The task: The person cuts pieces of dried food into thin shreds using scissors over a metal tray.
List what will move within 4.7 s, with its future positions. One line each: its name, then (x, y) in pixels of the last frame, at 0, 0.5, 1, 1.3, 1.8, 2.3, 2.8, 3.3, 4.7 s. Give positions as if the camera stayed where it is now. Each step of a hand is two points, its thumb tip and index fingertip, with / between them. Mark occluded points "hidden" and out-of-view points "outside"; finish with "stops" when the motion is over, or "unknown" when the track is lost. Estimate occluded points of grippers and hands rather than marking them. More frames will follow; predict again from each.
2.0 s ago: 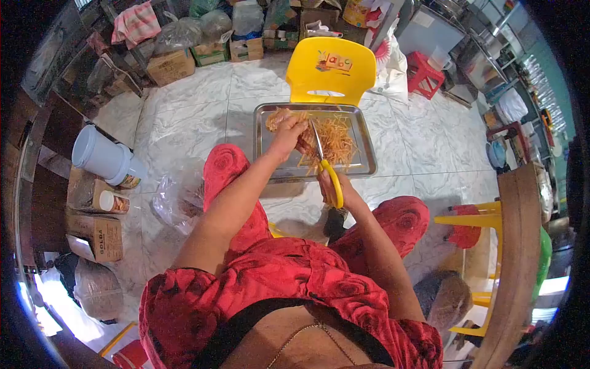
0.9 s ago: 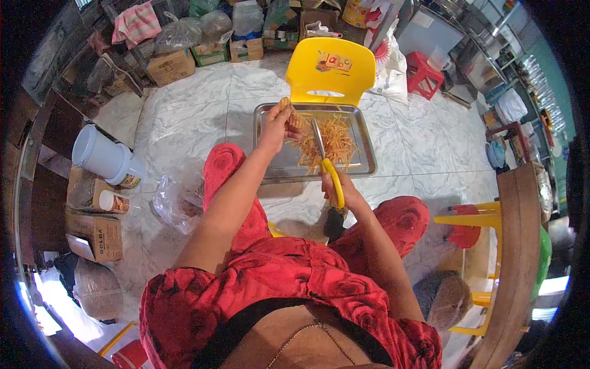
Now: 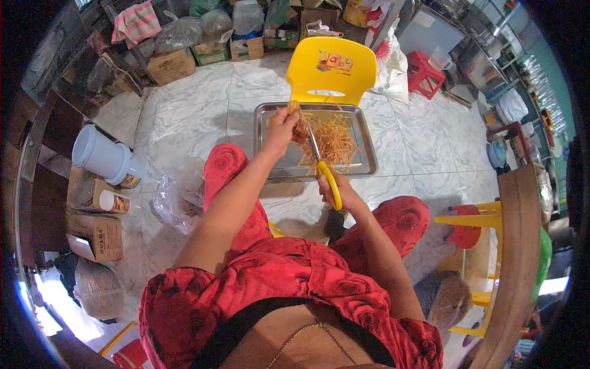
piece of dried food: (298, 121) (295, 117) (300, 121) (301, 123) (306, 138) (307, 139) (313, 144) (311, 144) (295, 126)
left hand: (297, 112)/(301, 113) (289, 107)/(295, 106) (300, 114)/(303, 113) (300, 114)/(304, 113) (305, 123)/(309, 124) (305, 123)/(309, 123) (312, 129)/(315, 132) (309, 129)/(311, 133) (292, 112)/(295, 117)

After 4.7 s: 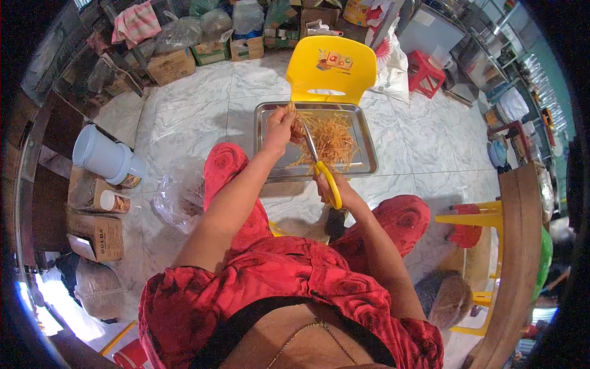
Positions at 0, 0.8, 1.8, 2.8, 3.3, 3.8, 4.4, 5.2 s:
piece of dried food: (296, 125) (296, 125) (307, 140) (308, 140) (310, 141) (314, 146) (295, 124) (295, 127)
left hand: (293, 111)/(296, 116) (293, 113)/(297, 112) (305, 125)/(309, 128) (304, 124)/(307, 129) (307, 125)/(311, 130) (314, 133)/(316, 137) (293, 113)/(297, 113) (293, 114)/(296, 117)

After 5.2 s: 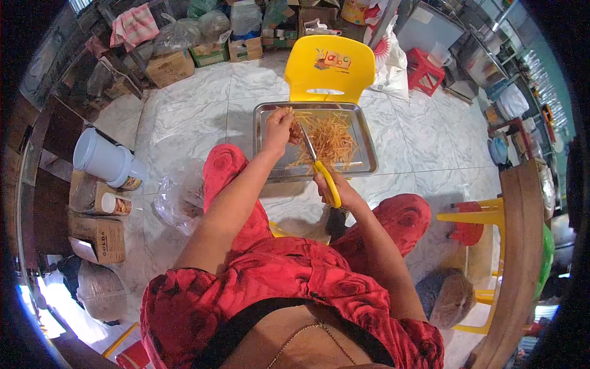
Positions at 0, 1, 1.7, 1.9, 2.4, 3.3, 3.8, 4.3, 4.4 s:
piece of dried food: (294, 127) (296, 129) (300, 138) (301, 138) (306, 145) (310, 146) (312, 143) (291, 122) (291, 123)
left hand: (291, 114)/(294, 117) (294, 116)/(297, 116) (298, 123)/(302, 128) (298, 122)/(302, 127) (304, 128)/(307, 133) (307, 131)/(310, 135) (310, 130)/(313, 133) (288, 110)/(293, 113) (288, 109)/(293, 113)

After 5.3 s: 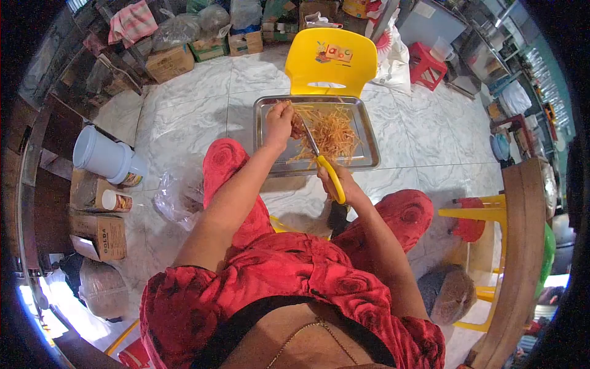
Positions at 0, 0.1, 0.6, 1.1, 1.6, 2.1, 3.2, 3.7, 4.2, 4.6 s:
yellow-handled scissors: (320, 158) (320, 158) (322, 158) (322, 157) (321, 156) (324, 157) (328, 150) (321, 155) (326, 151) (331, 146)
piece of dried food: (296, 121) (296, 121) (296, 120) (301, 129) (304, 132) (306, 132) (310, 131) (303, 130) (313, 138) (306, 125)
left hand: (290, 106)/(293, 104) (291, 106)/(293, 103) (292, 109)/(296, 108) (297, 112)/(302, 115) (299, 115)/(303, 120) (303, 117)/(307, 124) (306, 118)/(307, 124) (300, 116)/(303, 122) (313, 125)/(314, 133) (304, 114)/(305, 119)
right hand: (317, 170)/(319, 172) (318, 169)/(319, 173) (319, 169)/(321, 171) (318, 166)/(319, 171) (316, 168)/(317, 170) (320, 165)/(321, 172) (326, 159)/(322, 163) (318, 166)/(318, 168) (322, 160)/(322, 165) (328, 155)/(326, 163)

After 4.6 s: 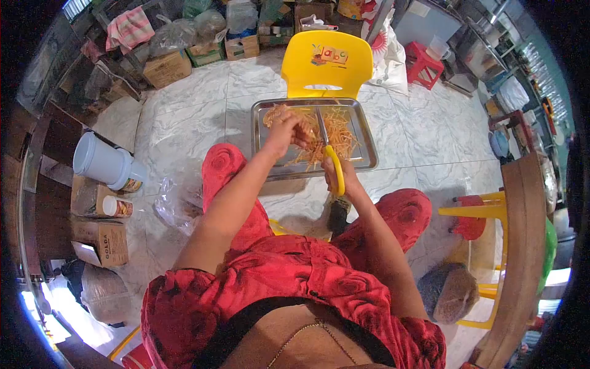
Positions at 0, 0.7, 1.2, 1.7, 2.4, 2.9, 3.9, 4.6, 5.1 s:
yellow-handled scissors: (328, 149) (317, 159) (318, 158) stops
piece of dried food: (302, 128) (288, 112) (294, 116) (295, 117) (300, 121) (301, 122) (295, 115) (298, 117) (303, 129)
left hand: (300, 118)/(302, 122) (285, 108)/(288, 110) (293, 113)/(294, 114) (294, 112)/(295, 114) (296, 115)/(300, 116) (297, 115)/(299, 119) (290, 108)/(294, 114) (295, 112)/(298, 115) (300, 118)/(303, 123)
right hand: (325, 157)/(323, 165) (317, 174)/(317, 173) (316, 172)/(316, 171) (317, 170)/(318, 173) (318, 170)/(318, 170) (319, 168)/(320, 173) (318, 171)/(317, 172) (321, 170)/(319, 171) (319, 166)/(317, 167)

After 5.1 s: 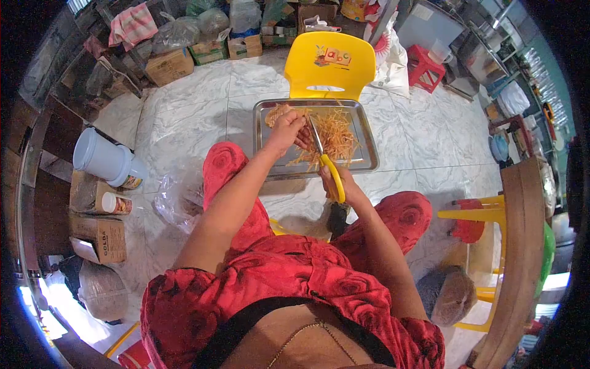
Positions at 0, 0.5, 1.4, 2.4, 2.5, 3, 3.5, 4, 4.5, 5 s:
piece of dried food: (306, 129) (306, 130) (313, 137) (301, 117) (300, 117) (301, 117) (302, 117) (302, 117) (300, 117) (306, 125)

